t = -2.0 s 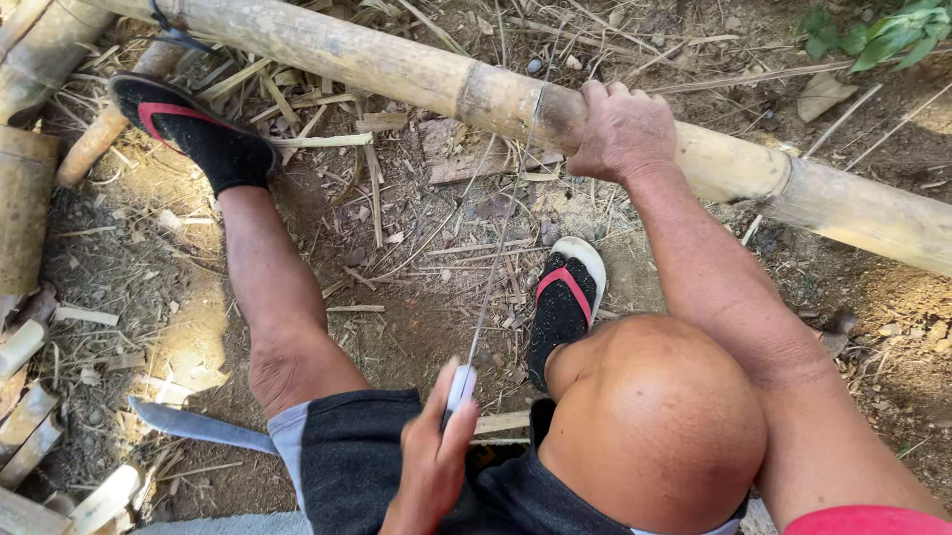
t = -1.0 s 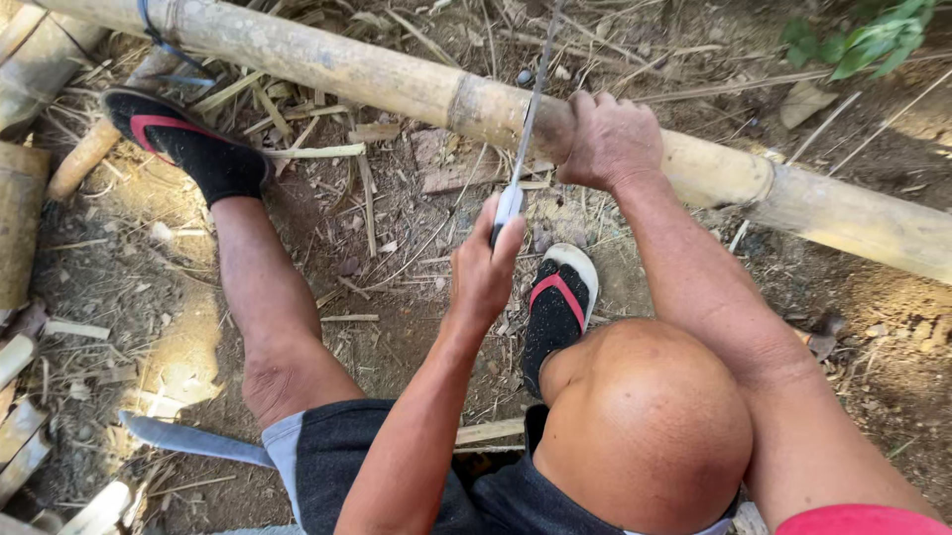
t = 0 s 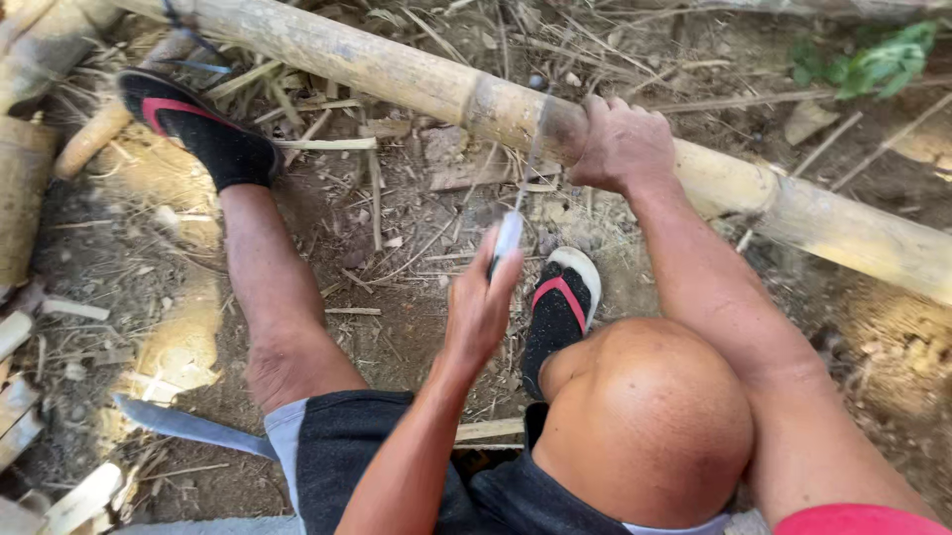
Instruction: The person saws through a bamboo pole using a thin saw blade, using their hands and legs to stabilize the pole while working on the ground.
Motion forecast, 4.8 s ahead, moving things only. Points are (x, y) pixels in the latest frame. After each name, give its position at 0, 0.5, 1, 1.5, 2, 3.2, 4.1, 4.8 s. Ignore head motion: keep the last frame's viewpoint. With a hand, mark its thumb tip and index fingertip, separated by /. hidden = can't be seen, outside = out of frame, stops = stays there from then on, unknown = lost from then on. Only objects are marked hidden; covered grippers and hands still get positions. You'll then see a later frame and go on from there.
hand saw with black and white handle: (541, 119) (539, 137) (499, 276) (565, 63) (554, 19) (554, 19) (575, 10) (526, 154)
long bamboo pole: (528, 119) (529, 117) (535, 121) (535, 117) (532, 109) (566, 106) (555, 80) (556, 70)
left hand: (515, 255)/(495, 221) (503, 269)/(491, 238) (461, 421)/(449, 378) (538, 198)/(514, 172) (409, 69)/(414, 88) (443, 55)/(441, 68) (559, 179)/(527, 123) (476, 325)/(469, 286)
right hand: (582, 165)/(595, 111) (583, 177)/(595, 113) (583, 169)/(599, 113) (579, 173)/(595, 111) (579, 165)/(593, 99) (620, 156)/(635, 89) (594, 138)/(621, 68) (595, 129)/(620, 63)

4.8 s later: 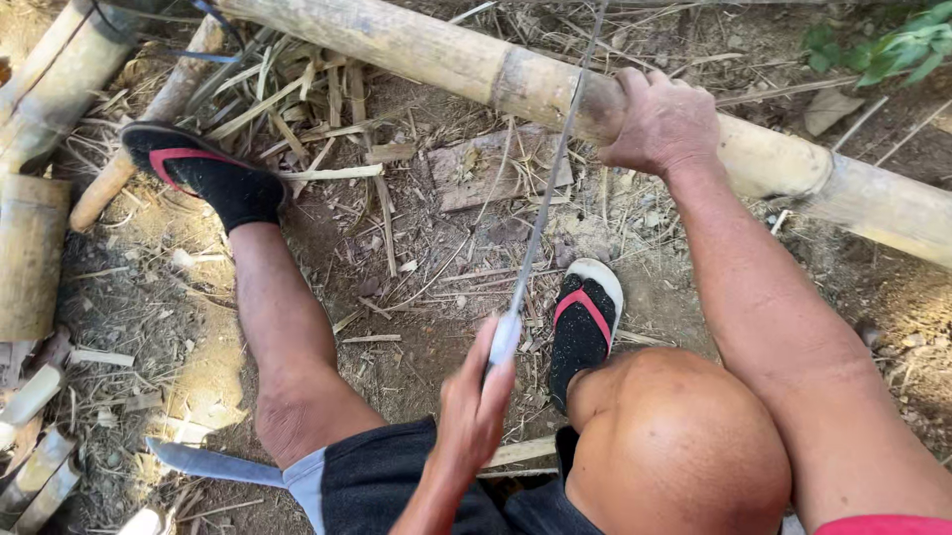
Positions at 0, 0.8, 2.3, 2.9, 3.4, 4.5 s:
hand saw with black and white handle: (546, 205) (589, 129) (597, 79) (585, 118) (592, 91) (606, 79)
left hand: (501, 365)/(489, 322) (536, 273)/(519, 233) (557, 207)/(534, 169) (534, 261)/(516, 226) (545, 225)/(528, 197) (562, 208)/(538, 180)

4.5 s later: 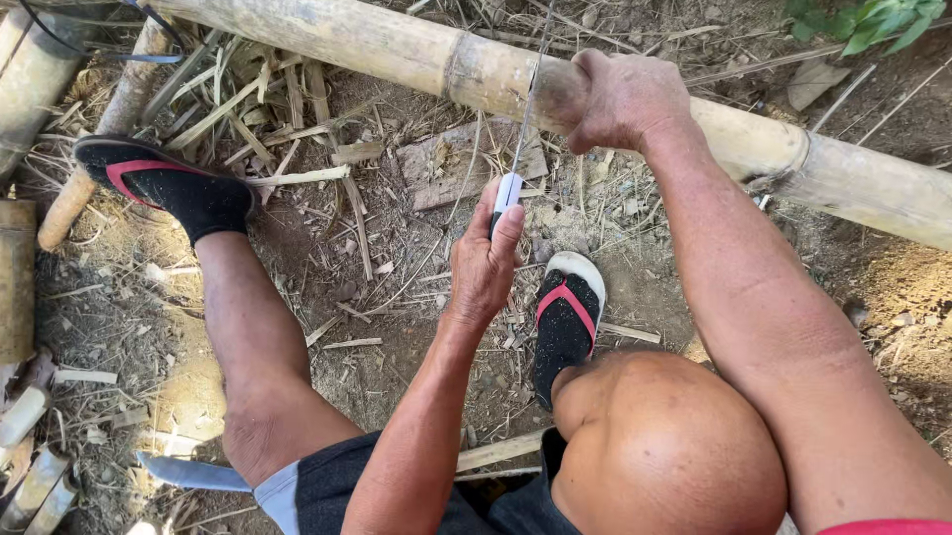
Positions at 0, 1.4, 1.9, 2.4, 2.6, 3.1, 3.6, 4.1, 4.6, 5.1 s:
hand saw with black and white handle: (535, 77) (482, 269) (526, 99) (512, 165) (540, 60) (484, 264) (514, 138) (533, 74) (474, 290) (549, 36)
left hand: (517, 209)/(495, 177) (457, 421)/(441, 371) (497, 248)/(481, 213) (475, 314)/(459, 278) (523, 190)/(504, 157) (449, 412)/(433, 367) (484, 293)/(468, 256) (513, 209)/(493, 178) (443, 432)/(429, 385) (519, 190)/(499, 159)

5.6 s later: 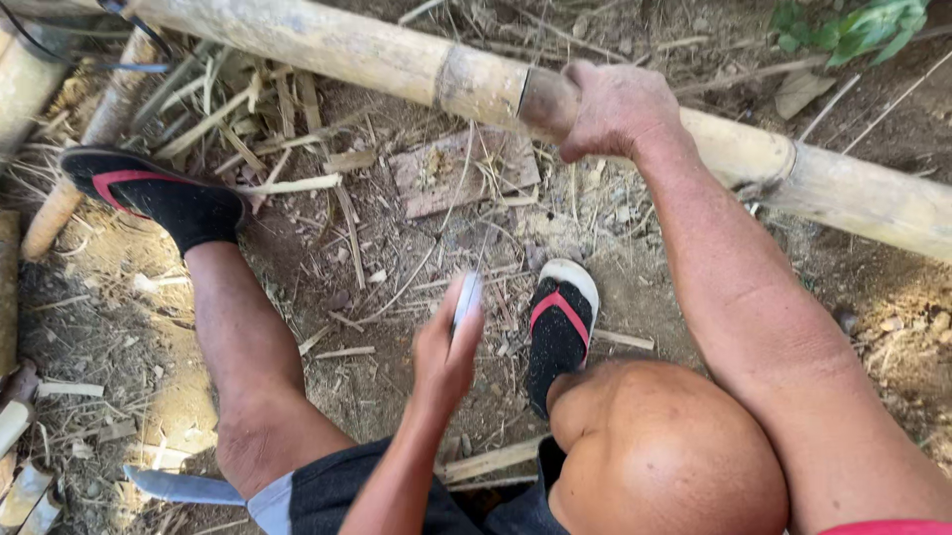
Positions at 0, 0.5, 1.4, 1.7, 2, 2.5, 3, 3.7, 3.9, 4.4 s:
hand saw with black and white handle: (504, 171) (481, 251) (463, 313) (521, 97) (518, 109) (517, 99) (475, 274) (519, 109) (508, 159) (517, 108)
left hand: (472, 314)/(459, 277) (442, 403)/(429, 357) (431, 453)/(420, 401) (494, 235)/(478, 199) (489, 257)/(473, 219) (491, 234)/(476, 197) (441, 428)/(426, 378) (498, 245)/(478, 206) (476, 321)/(461, 277) (487, 247)/(479, 214)

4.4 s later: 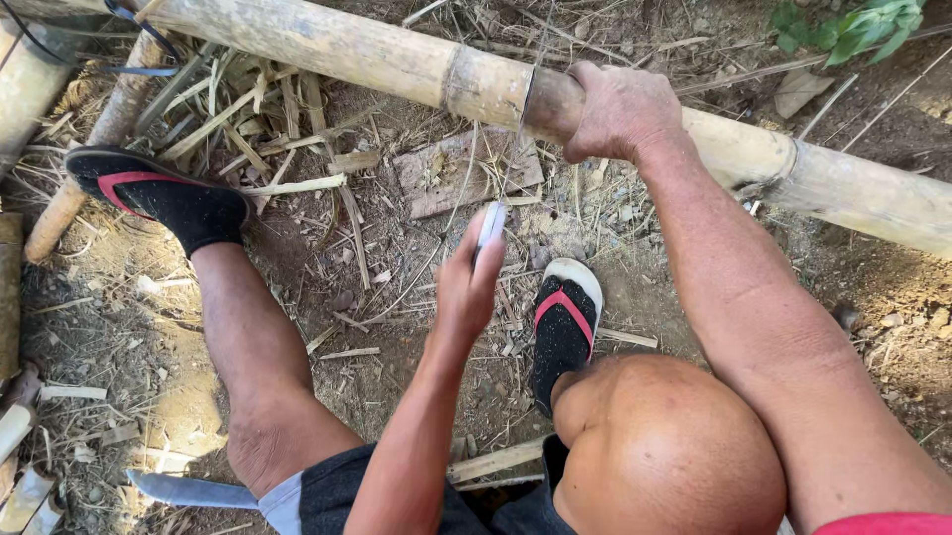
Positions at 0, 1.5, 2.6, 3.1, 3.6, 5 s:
hand saw with black and white handle: (525, 104) (526, 56) (512, 170) (534, 69) (487, 261) (524, 135)
left hand: (496, 242)/(487, 210) (511, 188)/(498, 168) (486, 326)/(474, 299) (511, 199)/(507, 196) (460, 400)/(444, 368) (494, 287)/(488, 273)
right hand: (575, 167)/(580, 93) (575, 159)/(578, 85) (583, 156)/(591, 98) (576, 163)/(578, 90) (586, 156)/(579, 90) (595, 149)/(594, 84)

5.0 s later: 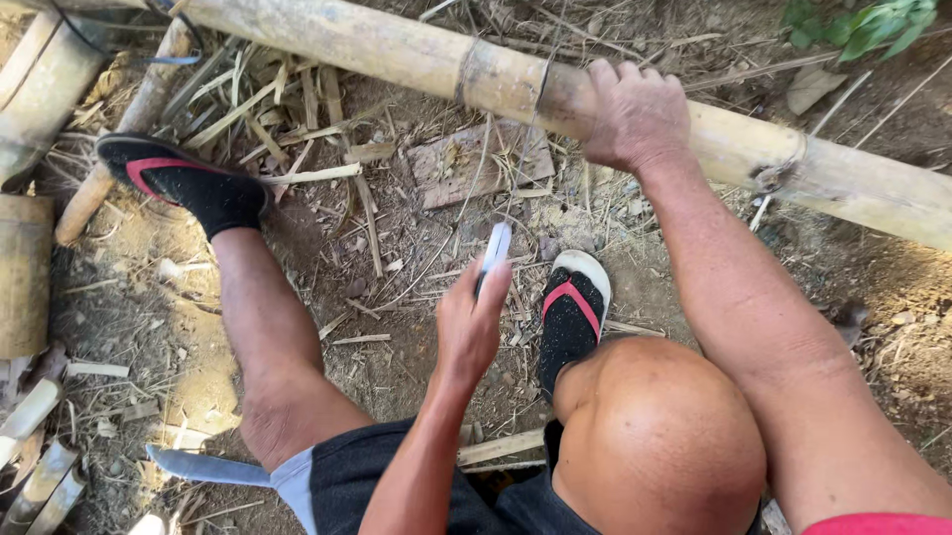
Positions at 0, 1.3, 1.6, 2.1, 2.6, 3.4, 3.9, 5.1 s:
hand saw with black and white handle: (533, 125) (522, 158) (551, 56) (498, 238) (534, 121) (537, 99) (526, 129) (534, 90)
left hand: (500, 270)/(495, 259) (486, 299)/(477, 280) (516, 194)/(512, 205) (464, 376)/(454, 350) (494, 268)/(497, 270) (502, 242)/(501, 250) (498, 259)/(494, 272) (502, 233)/(501, 258)

